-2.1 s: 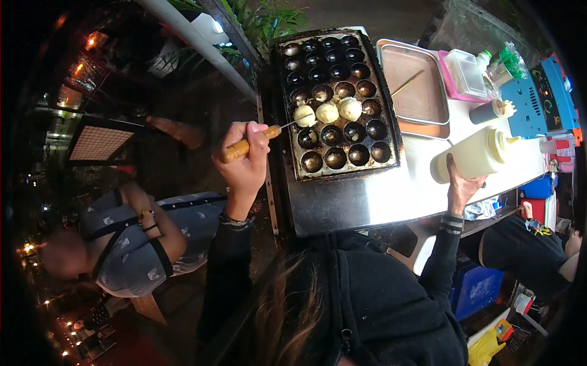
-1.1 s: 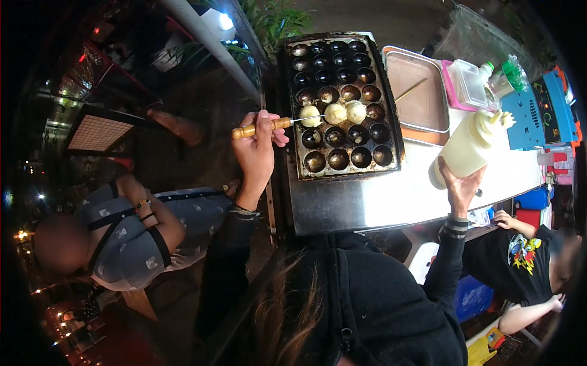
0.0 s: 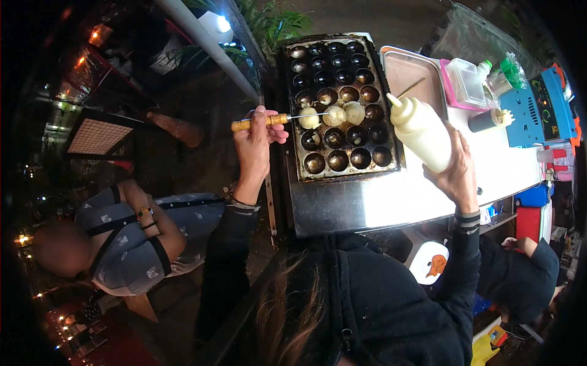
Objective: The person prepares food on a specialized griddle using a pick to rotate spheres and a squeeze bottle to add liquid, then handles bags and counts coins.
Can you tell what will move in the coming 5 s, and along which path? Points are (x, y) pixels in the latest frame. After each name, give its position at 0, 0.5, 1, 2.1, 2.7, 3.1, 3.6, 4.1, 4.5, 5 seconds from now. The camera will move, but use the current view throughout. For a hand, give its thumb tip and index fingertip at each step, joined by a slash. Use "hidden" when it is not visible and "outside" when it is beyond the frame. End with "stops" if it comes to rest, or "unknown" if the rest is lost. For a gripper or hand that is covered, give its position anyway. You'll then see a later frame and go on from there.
wooden-handled metal pick: (272, 120) (266, 119) (266, 118) (253, 135) (254, 142) (241, 180) (252, 201) (216, 212) (220, 305) (323, 291)
large batter squeeze bottle: (422, 134) (401, 131) (396, 129) (490, 159) (465, 184) (455, 188) (453, 182) stops
left hand: (259, 108)/(274, 115) (248, 111)/(264, 113) (247, 111)/(263, 113) (236, 128)/(250, 129) (237, 137)/(252, 138) (220, 177)/(239, 171) (227, 202)/(244, 194) (192, 226)/(202, 213) (209, 311)/(211, 304) (324, 286)/(323, 287)
right hand: (432, 165)/(444, 121) (435, 155)/(426, 109) (435, 140)/(418, 106) (460, 170)/(489, 157) (449, 168)/(467, 168) (437, 171)/(460, 174) (424, 177)/(441, 172) (421, 179)/(440, 175) (423, 195)/(448, 190) (393, 196)/(403, 183)

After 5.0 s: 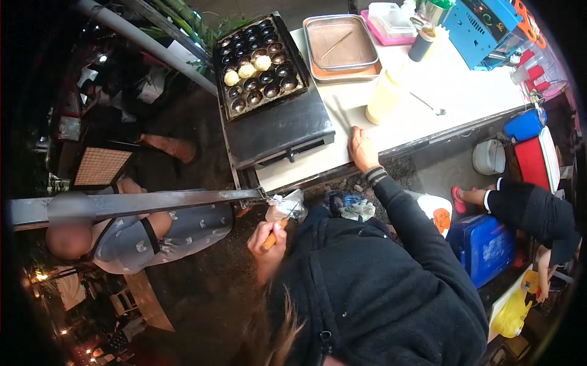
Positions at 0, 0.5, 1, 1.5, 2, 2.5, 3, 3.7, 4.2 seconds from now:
wooden-handled metal pick: (278, 229) (305, 199) (336, 150) (326, 12) (328, 22) (330, 33) (335, 109) (359, 171) outside
thin yellow-handled brush: (336, 45) (336, 45) (336, 45) (336, 45) (335, 45) (341, 22) (344, 88) (366, 151) outside
long metal spoon: (427, 104) (427, 104) (427, 104) (396, 102) (409, 107) (413, 106) (408, 109) (411, 108) hidden
left hand: (278, 224)/(277, 224) (314, 201)/(310, 193) (356, 168)/(346, 138) (327, 25)/(320, 19) (323, 58)/(317, 54) (338, 44)/(328, 45) (347, 116)/(336, 117) (372, 172)/(364, 177) outside
right hand: (351, 141)/(357, 126) (368, 147)/(376, 135) (425, 109)/(430, 98) (422, 105)/(417, 99) (434, 106)/(429, 101) (436, 97)/(427, 92) (423, 104)/(413, 103) (418, 111)/(414, 109) (398, 104)/(393, 101)

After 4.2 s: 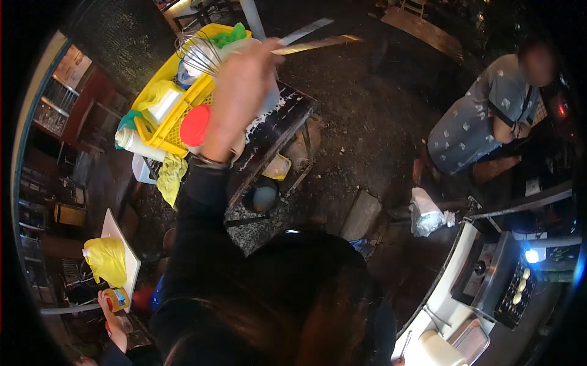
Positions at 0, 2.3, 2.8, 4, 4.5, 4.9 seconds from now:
right hand: (404, 355)/(408, 354) (396, 365)/(408, 365) outside unknown

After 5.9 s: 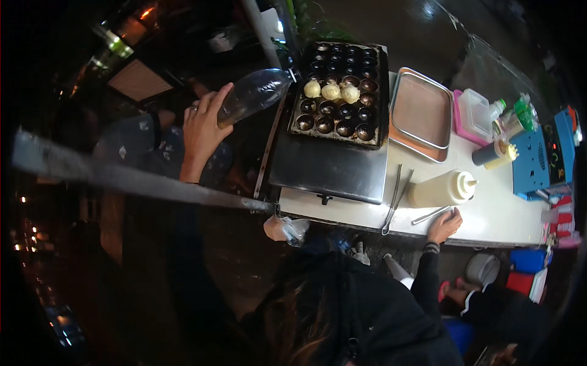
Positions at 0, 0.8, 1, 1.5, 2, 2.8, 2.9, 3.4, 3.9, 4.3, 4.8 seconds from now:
clear plastic oil bottle: (248, 97) (250, 66) (254, 63) (274, 52) (280, 42) (251, 50) (252, 51) (277, 50) (255, 54) (242, 64) (244, 77)
left hand: (225, 124)/(228, 86) (224, 63)/(265, 51) (228, 59)/(270, 47) (260, 43)/(303, 39) (274, 37)/(316, 36) (240, 43)/(275, 37) (239, 43)/(274, 37) (261, 43)/(305, 36) (241, 49)/(276, 40) (226, 58)/(261, 45) (223, 74)/(259, 56)

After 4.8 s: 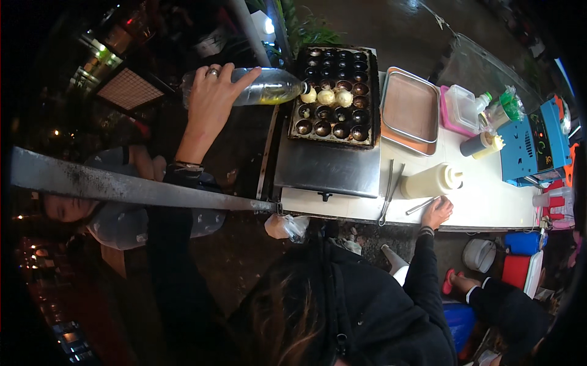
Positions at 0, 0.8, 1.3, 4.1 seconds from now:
clear plastic oil bottle: (246, 87) (257, 81) (187, 133) hidden
left hand: (225, 84)/(259, 67) (235, 92)/(264, 62) (215, 157)/(176, 143) (345, 172)/(348, 101)
right hand: (440, 199)/(443, 198) (439, 199)/(443, 197) (440, 199)/(444, 198) (425, 179)/(448, 158)

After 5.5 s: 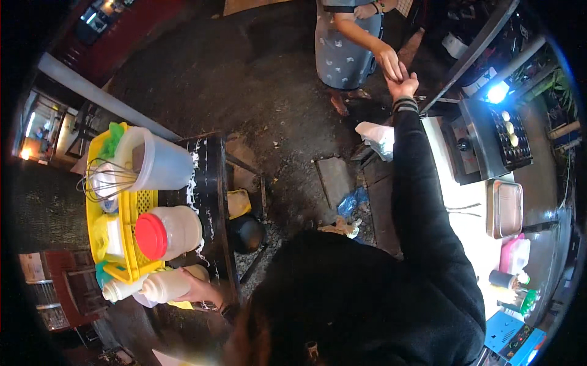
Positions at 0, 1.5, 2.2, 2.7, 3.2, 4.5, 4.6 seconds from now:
handful of coins: hidden (401, 210) (439, 222) (452, 226) (438, 213) hidden hidden
left hand: (181, 267)/(164, 290) (410, 190)/(421, 208) (451, 216)/(455, 216) (462, 198)/(464, 225) (449, 205)/(452, 204) (428, 223)/(443, 219) (431, 227)/(448, 224)
right hand: (413, 73)/(397, 62) (402, 220)/(413, 209) (471, 232)/(467, 226) (453, 230)/(458, 224) (463, 224)/(458, 218) (436, 214)/(434, 202) (436, 217)/(434, 203)

